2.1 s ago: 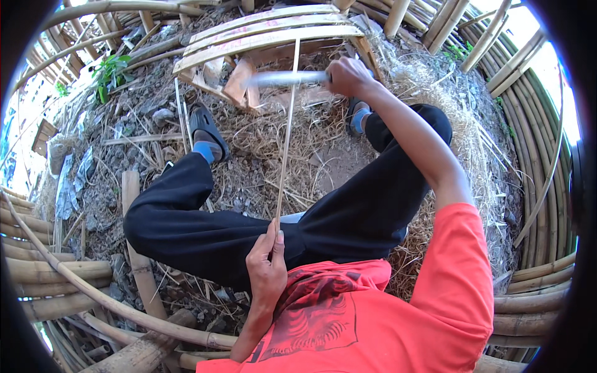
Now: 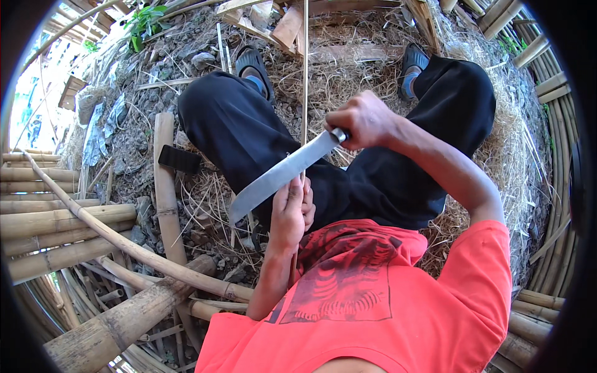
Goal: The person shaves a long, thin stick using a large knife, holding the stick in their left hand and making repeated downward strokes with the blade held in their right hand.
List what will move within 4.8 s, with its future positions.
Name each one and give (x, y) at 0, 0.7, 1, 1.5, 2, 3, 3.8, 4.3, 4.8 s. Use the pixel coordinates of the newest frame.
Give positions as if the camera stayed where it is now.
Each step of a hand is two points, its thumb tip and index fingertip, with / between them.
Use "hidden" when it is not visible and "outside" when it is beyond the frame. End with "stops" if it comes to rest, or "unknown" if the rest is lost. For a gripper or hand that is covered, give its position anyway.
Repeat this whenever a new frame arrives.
large knife with dark handle: (298, 161) (301, 127) (299, 188) (295, 175) (359, 29) (281, 130) (279, 153) (356, 50) (318, 51)
long thin bamboo stick: (305, 126) (302, 136) (302, 134) (298, 134) (317, 141) (297, 147) (298, 142) (333, 149) (306, 137)
left hand: (295, 172)/(307, 189) (292, 170)/(306, 184) (290, 169)/(300, 189) (295, 173)/(305, 185) (299, 171)/(316, 189) (286, 168)/(304, 175) (286, 168)/(304, 173) (320, 177)/(332, 194) (296, 170)/(310, 182)
right hand: (340, 136)/(338, 125) (348, 112)/(345, 105) (336, 158)/(333, 150) (334, 148)/(329, 136) (352, 45)/(360, 51) (322, 140)/(330, 143) (316, 163)/(324, 162) (340, 70)/(346, 82) (345, 70)/(343, 83)

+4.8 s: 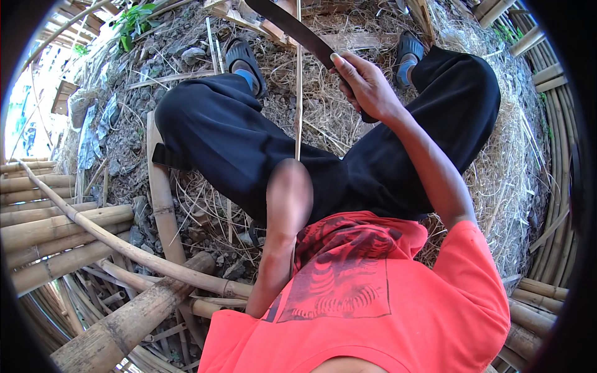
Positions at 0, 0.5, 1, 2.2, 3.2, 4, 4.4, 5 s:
large knife with dark handle: (308, 39) (280, 96) (288, 76) (290, 90) (356, 27) (325, 34) (318, 57) (335, 44)
long thin bamboo stick: (298, 129) (294, 130) (300, 132) (301, 128) (329, 136) (319, 125) (307, 124) (311, 123)
left hand: (290, 163)/(304, 175) (288, 163)/(301, 176) (292, 164)/(303, 178) (300, 162)/(304, 171) (321, 175)/(326, 183) (313, 164)/(315, 171) (303, 164)/(304, 169) (307, 160)/(307, 168)
right hand: (337, 57)/(335, 72) (320, 108)/(323, 119) (326, 93)/(327, 110) (326, 100)/(328, 121) (346, 43)/(349, 59) (351, 55)/(344, 80) (341, 77)/(341, 97) (353, 64)/(347, 84)

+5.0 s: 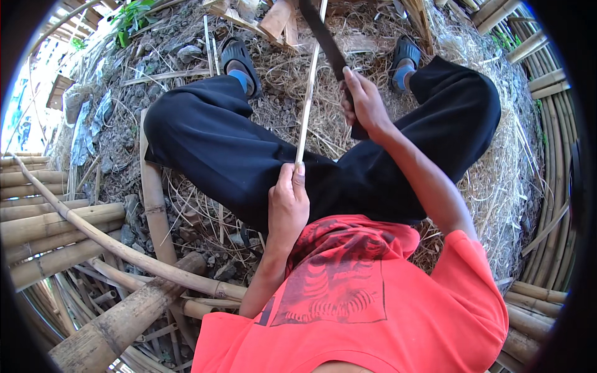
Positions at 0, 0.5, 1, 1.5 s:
large knife with dark handle: (330, 48) (325, 54) (306, 80) (308, 78)
right hand: (348, 69)/(341, 88) (340, 76)/(337, 96) (333, 92)/(332, 110) (332, 90)/(337, 105)

